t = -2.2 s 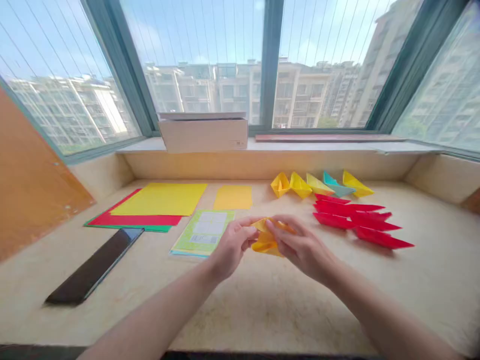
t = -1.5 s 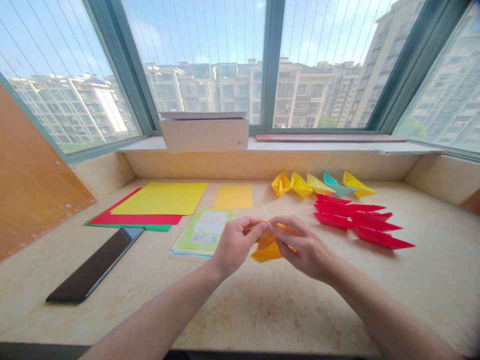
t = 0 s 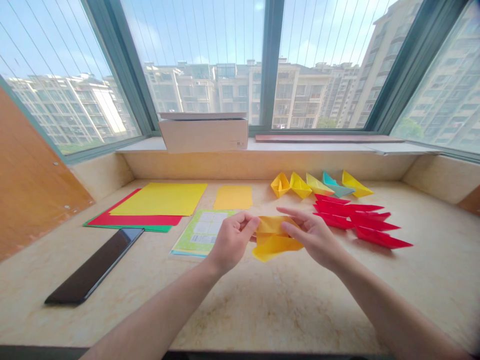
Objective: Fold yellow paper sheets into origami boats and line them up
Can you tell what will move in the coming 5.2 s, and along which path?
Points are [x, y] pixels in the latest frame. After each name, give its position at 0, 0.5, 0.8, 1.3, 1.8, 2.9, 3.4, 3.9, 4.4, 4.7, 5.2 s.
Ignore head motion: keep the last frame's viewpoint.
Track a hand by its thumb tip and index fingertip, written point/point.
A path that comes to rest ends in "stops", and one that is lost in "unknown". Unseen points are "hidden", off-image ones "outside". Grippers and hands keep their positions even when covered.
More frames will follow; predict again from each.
left hand: [262, 219]/[262, 228] [276, 242]/[269, 216] [265, 223]/[254, 206] [269, 227]/[268, 226] [265, 224]/[266, 230] [270, 233]/[273, 232] [275, 251]/[277, 220] [258, 248]/[274, 222] [274, 238]/[281, 248] [272, 234]/[280, 241] [276, 233]/[270, 224]
right hand: [282, 226]/[275, 210] [286, 219]/[285, 212] [281, 226]/[276, 212] [279, 228]/[279, 217] [278, 233]/[277, 220] [289, 226]/[280, 219] [281, 228]/[276, 210] [280, 223]/[271, 214] [274, 229]/[267, 226] [274, 230]/[271, 233] [271, 229]/[271, 215]

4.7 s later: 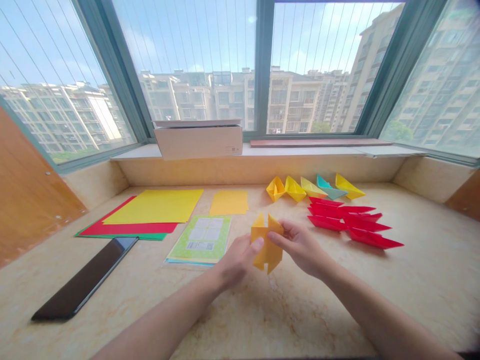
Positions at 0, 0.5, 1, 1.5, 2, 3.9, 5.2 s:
yellow folded origami paper: [267, 242] [268, 237] [264, 239] [256, 238] [260, 234] [272, 236] [263, 234]
left hand: [266, 239]/[275, 246] [271, 238]/[266, 229] [264, 231]/[266, 233] [258, 226]/[264, 232] [257, 226]/[266, 224] [271, 243]/[273, 249] [265, 234]/[267, 237]
right hand: [269, 234]/[266, 237] [266, 234]/[266, 219] [262, 238]/[260, 233] [267, 241]/[254, 232] [273, 240]/[251, 230] [272, 234]/[272, 236] [271, 228]/[266, 231]

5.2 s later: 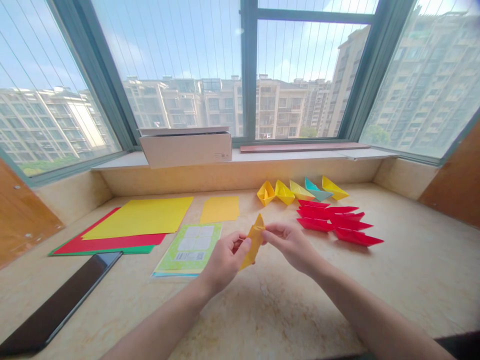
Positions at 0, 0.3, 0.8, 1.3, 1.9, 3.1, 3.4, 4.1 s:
yellow folded origami paper: [253, 241] [248, 244] [251, 255] [244, 246] [244, 226] [242, 226] stops
left hand: [255, 241]/[258, 243] [257, 243]/[256, 243] [248, 268]/[255, 268] [230, 218]/[241, 228] [249, 230]/[253, 251] [247, 230]/[256, 247] [257, 239]/[259, 241] [255, 237]/[261, 242]
right hand: [261, 234]/[256, 238] [262, 234]/[257, 221] [265, 255]/[265, 253] [264, 253]/[266, 253] [251, 248]/[254, 257] [252, 245]/[252, 252] [256, 238]/[252, 247] [258, 240]/[254, 239]

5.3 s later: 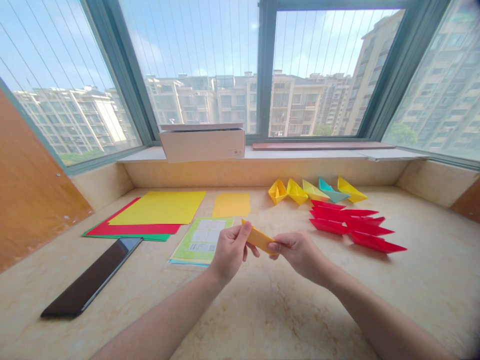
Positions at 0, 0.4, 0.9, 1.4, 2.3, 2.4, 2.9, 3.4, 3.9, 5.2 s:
yellow folded origami paper: [259, 238] [261, 230] [257, 228] [257, 232] [261, 239] [261, 240] [263, 238] [255, 228] [255, 227] [265, 232]
left hand: [252, 223]/[258, 240] [267, 231]/[266, 237] [264, 231]/[258, 225] [264, 238]/[267, 228] [269, 238]/[265, 235] [269, 237]/[264, 236] [267, 236]/[264, 232] [259, 227]/[258, 226] [257, 225]/[257, 225] [272, 240]/[272, 239]
right hand: [269, 246]/[272, 260] [269, 242]/[265, 242] [271, 240]/[262, 240] [275, 236]/[267, 230] [271, 242]/[273, 256] [271, 242]/[274, 256] [273, 239]/[271, 246] [272, 243]/[267, 244] [270, 251]/[261, 251] [270, 242]/[270, 243]

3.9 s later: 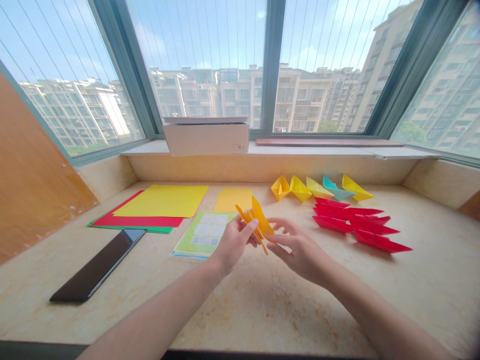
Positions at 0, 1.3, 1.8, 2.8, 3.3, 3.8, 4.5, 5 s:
yellow folded origami paper: [257, 222] [268, 228] [278, 230] [288, 229] [283, 231] [288, 256] [278, 233] [273, 229]
left hand: [259, 220]/[259, 220] [274, 236]/[274, 235] [276, 240]/[276, 227] [278, 243]/[276, 231] [284, 250]/[273, 240] [280, 255]/[282, 235] [277, 241]/[279, 234] [269, 237]/[269, 245]
right hand: [271, 246]/[263, 245] [272, 237]/[272, 238] [279, 226]/[275, 231] [282, 231]/[278, 231] [277, 236]/[275, 239] [278, 258]/[266, 246] [278, 229]/[272, 228] [283, 220]/[280, 205]

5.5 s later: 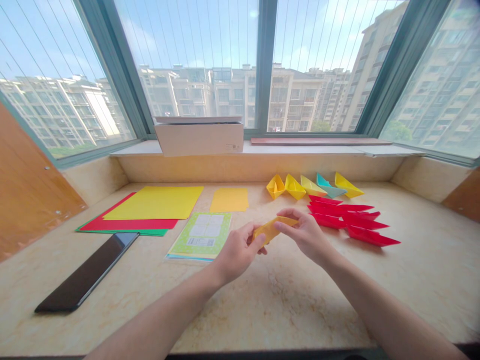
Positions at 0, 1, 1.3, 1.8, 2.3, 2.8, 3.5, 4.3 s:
yellow folded origami paper: [271, 229] [269, 229] [269, 228] [269, 227] [270, 222] [270, 224] [265, 227] [258, 220]
left hand: [268, 235]/[269, 233] [262, 226]/[265, 238] [260, 227]/[262, 240] [258, 224]/[262, 237] [261, 223]/[262, 230] [258, 226]/[259, 236] [257, 224]/[251, 246] [251, 216]/[256, 236]
right hand: [275, 223]/[276, 218] [280, 219]/[278, 217] [280, 220]/[277, 218] [280, 215]/[277, 220] [285, 208]/[281, 215] [283, 211]/[280, 217] [279, 215]/[277, 224] [275, 222]/[278, 198]

